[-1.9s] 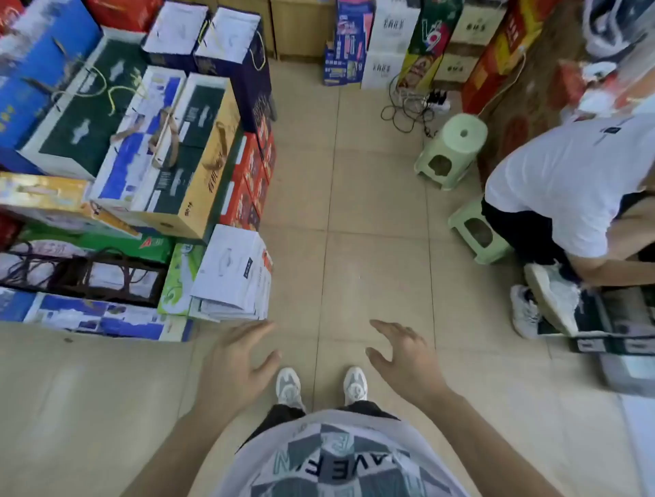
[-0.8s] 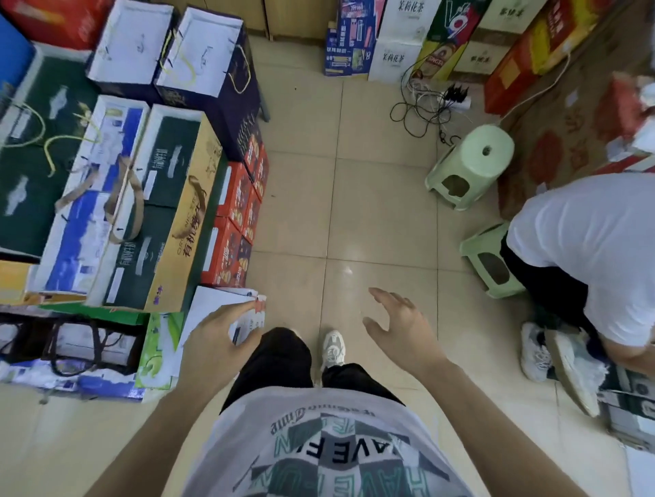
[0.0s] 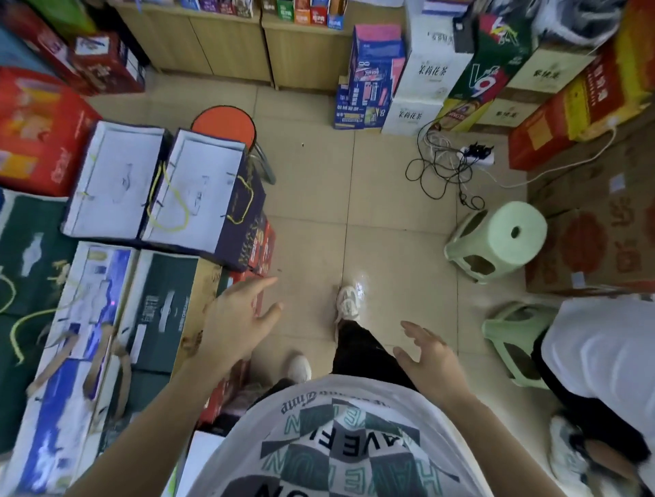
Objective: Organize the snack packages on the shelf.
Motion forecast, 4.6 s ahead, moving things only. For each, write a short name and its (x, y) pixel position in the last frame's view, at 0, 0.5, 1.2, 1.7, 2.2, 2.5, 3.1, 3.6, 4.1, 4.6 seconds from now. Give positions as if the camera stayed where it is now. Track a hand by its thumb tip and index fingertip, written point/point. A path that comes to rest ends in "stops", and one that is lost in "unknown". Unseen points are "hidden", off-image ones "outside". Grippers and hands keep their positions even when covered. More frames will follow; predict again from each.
left hand: (279, 304)/(274, 279) (283, 185)/(280, 168) outside outside outside outside outside outside outside outside
right hand: (398, 349)/(403, 322) (390, 159)/(392, 143) (361, 20)/(364, 16) outside outside outside outside outside outside outside

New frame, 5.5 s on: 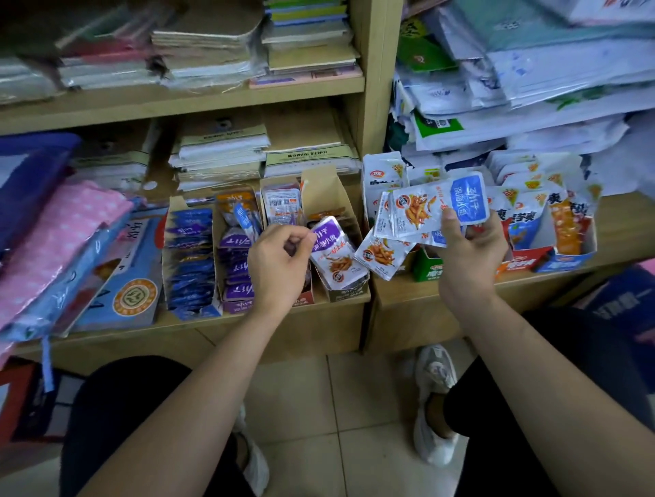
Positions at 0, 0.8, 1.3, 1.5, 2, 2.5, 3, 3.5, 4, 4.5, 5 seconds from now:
bunch of blue and white snack packets: (434, 208) (399, 182) (353, 197) (351, 195) (341, 181) (272, 208) (167, 166) (175, 186) (176, 209) (185, 211) (185, 211)
blue and white snack packet: (245, 219) (245, 219) (247, 234) (244, 236) (234, 251) (109, 216) (107, 207) (87, 210) (61, 182) (114, 201) (106, 198)
purple and white snack packet: (336, 253) (347, 291) stops
purple and white snack packet: hidden hidden hidden hidden hidden hidden hidden hidden hidden (194, 265) (195, 252)
left hand: (311, 235)/(309, 237) (225, 265)/(214, 239) (244, 248)/(242, 240) (241, 250)/(241, 246) (221, 264)/(219, 252) (131, 238)/(90, 201) (107, 222)/(97, 207) (97, 227)/(43, 192) (69, 195)/(25, 169) (112, 203)/(95, 183) (109, 202)/(87, 182)
right hand: (445, 208)/(455, 205) (413, 186)/(418, 179) (363, 203)/(375, 197) (359, 204)/(369, 194) (350, 190)/(357, 182) (283, 208)/(284, 197) (170, 158)/(169, 151) (184, 181)/(197, 191) (188, 220)/(176, 197) (204, 276)/(197, 262) (191, 235)/(194, 230)

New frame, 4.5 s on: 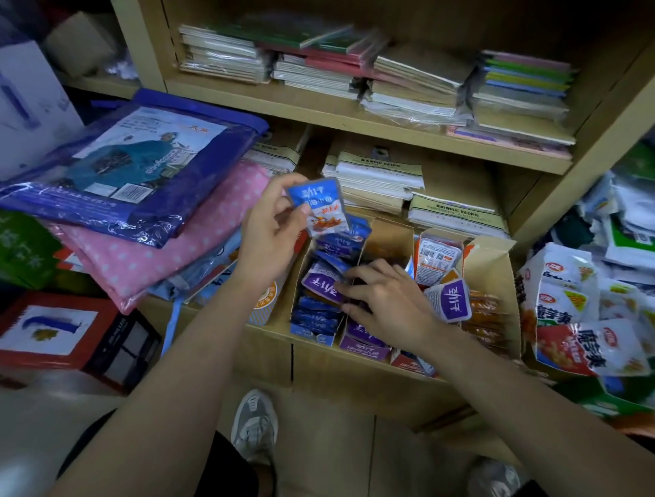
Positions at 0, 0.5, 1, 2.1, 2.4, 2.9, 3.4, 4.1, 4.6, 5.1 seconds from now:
blue and white snack packet: (318, 207) (316, 203) (328, 227) (346, 233) (346, 233) (346, 233) (346, 233) (346, 233) (346, 233) hidden
purple and white snack packet: (324, 284) (327, 269) (333, 267) (329, 280) (329, 280) (329, 266) (414, 216) (402, 236) stops
orange and white snack packet: (325, 284) (325, 284) (325, 284) (325, 284) (325, 284) (325, 284) (335, 279) (335, 268) (328, 253) (324, 218)
orange and white snack packet: (388, 243) (388, 243) (388, 243) (388, 243) (388, 243) (388, 243) (388, 243) hidden hidden (430, 220)
left hand: (307, 205)/(309, 184) (304, 204)/(304, 181) (316, 219)/(324, 206) (321, 273)/(326, 241) (324, 274)/(328, 247) (311, 252)/(327, 250) (329, 285)/(325, 267) (322, 264)/(323, 259) (316, 238)/(312, 240) (281, 214)/(286, 210)
right hand: (343, 304)/(337, 285) (343, 257)/(344, 252) (355, 283)/(354, 279) (425, 234)/(422, 232) (396, 254)/(394, 231) (347, 277)/(342, 274) (448, 214)/(447, 213) (402, 275)/(404, 260) (394, 266)/(397, 261) (477, 214)/(472, 218)

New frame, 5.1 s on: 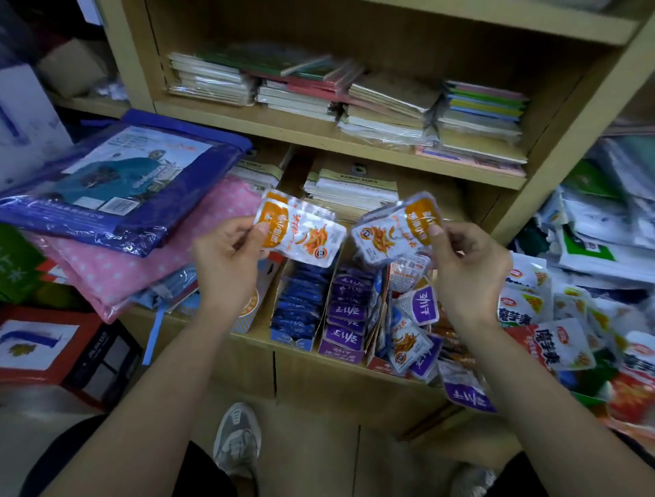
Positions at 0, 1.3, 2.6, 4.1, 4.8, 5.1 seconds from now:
purple and white snack packet: (466, 387) (466, 387) (466, 387) (394, 266) (324, 257) (350, 288)
orange and white snack packet: (300, 229) (457, 282) (457, 303) (451, 297) stops
orange and white snack packet: (397, 230) (514, 296) (476, 332) (492, 317) stops
purple and white snack packet: (419, 305) (419, 305) (419, 305) (419, 305) (414, 318) (455, 291)
left hand: (261, 224)/(266, 221) (452, 276)/(444, 294) (459, 323)/(467, 293) (379, 262)/(380, 254) (318, 255)/(320, 242) (334, 293)/(334, 293)
right hand: (437, 224)/(432, 228) (540, 297)/(533, 315) (472, 348)/(483, 303) (488, 362)/(482, 335) (456, 306)/(457, 298) (504, 297)/(506, 300)

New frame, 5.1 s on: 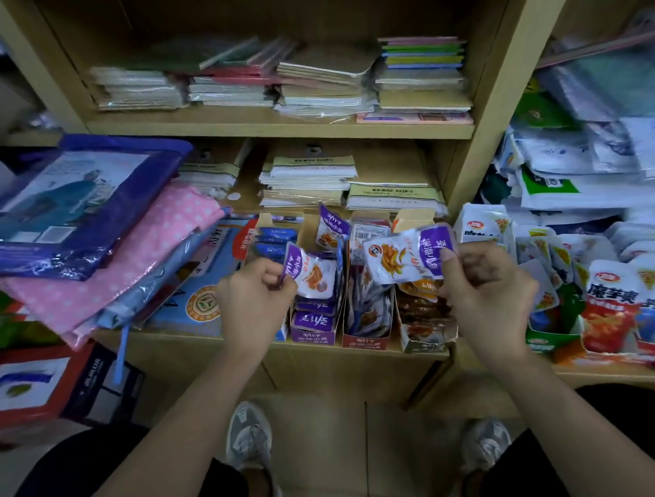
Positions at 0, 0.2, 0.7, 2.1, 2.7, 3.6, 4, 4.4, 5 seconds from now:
purple and white snack packet: (309, 272) (302, 270) (298, 234) hidden hidden hidden hidden hidden hidden
purple and white snack packet: (409, 254) (394, 252) (328, 223) hidden hidden hidden hidden hidden hidden
blue and white snack packet: hidden hidden hidden (315, 274) (341, 271) (338, 285) (294, 235) (300, 243) (295, 229)
blue and white snack packet: hidden hidden hidden (304, 243) (310, 243) (303, 275) (273, 216) (271, 228) (269, 197)
left hand: (288, 280)/(286, 279) (285, 282)/(276, 289) (280, 250)/(278, 255) (293, 267)/(294, 272) (299, 267)/(301, 266) (256, 293)/(252, 269) (256, 289)/(249, 272) (255, 284)/(253, 275) (272, 313)/(258, 275)
right hand: (446, 251)/(450, 253) (429, 253)/(434, 256) (351, 223)/(348, 221) (342, 304)/(342, 259) (356, 265)/(366, 268) (349, 269)/(350, 266) (307, 219)/(309, 221) (315, 229)/(316, 231) (310, 216)/(310, 207)

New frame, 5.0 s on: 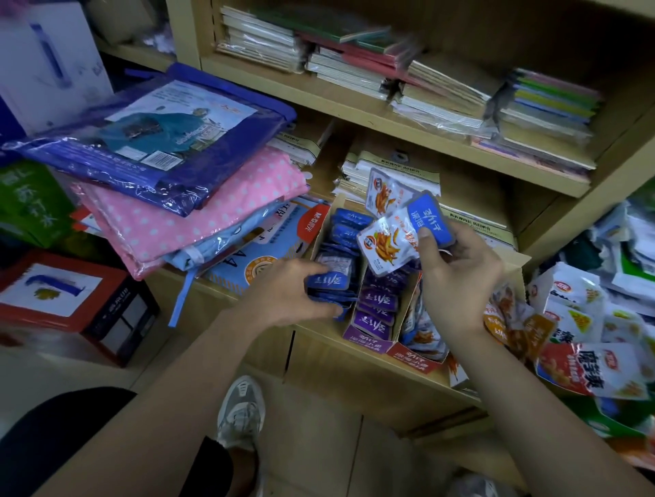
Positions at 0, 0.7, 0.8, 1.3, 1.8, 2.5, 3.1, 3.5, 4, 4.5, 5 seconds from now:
blue and white snack packet: (404, 235) (357, 260) (356, 260) (387, 240) (366, 250) (368, 261) (352, 249) (361, 260) stops
blue and white snack packet: (389, 194) (357, 217) (354, 220) (318, 205) (323, 232) (336, 237) (320, 236) hidden hidden hidden hidden
blue and white snack packet: hidden hidden hidden hidden hidden hidden hidden hidden hidden (429, 287) (524, 282)
left hand: (341, 308)/(330, 263) (332, 257)/(351, 203) (330, 246)/(352, 217) (315, 222)/(306, 232) (341, 243)/(324, 223) (323, 231)/(325, 233) (295, 241)/(317, 229) (350, 264)/(341, 269) (436, 340)/(427, 300) (410, 292)/(412, 285) (480, 296)/(476, 284)
right hand: (427, 227)/(428, 217) (370, 253)/(383, 274) (367, 257)/(379, 276) (397, 238)/(407, 260) (380, 242)/(381, 240) (382, 253)/(374, 253) (361, 272)/(357, 247) (390, 333)/(382, 295) (457, 321)/(457, 300) (468, 319)/(459, 301) (520, 302)/(516, 290)

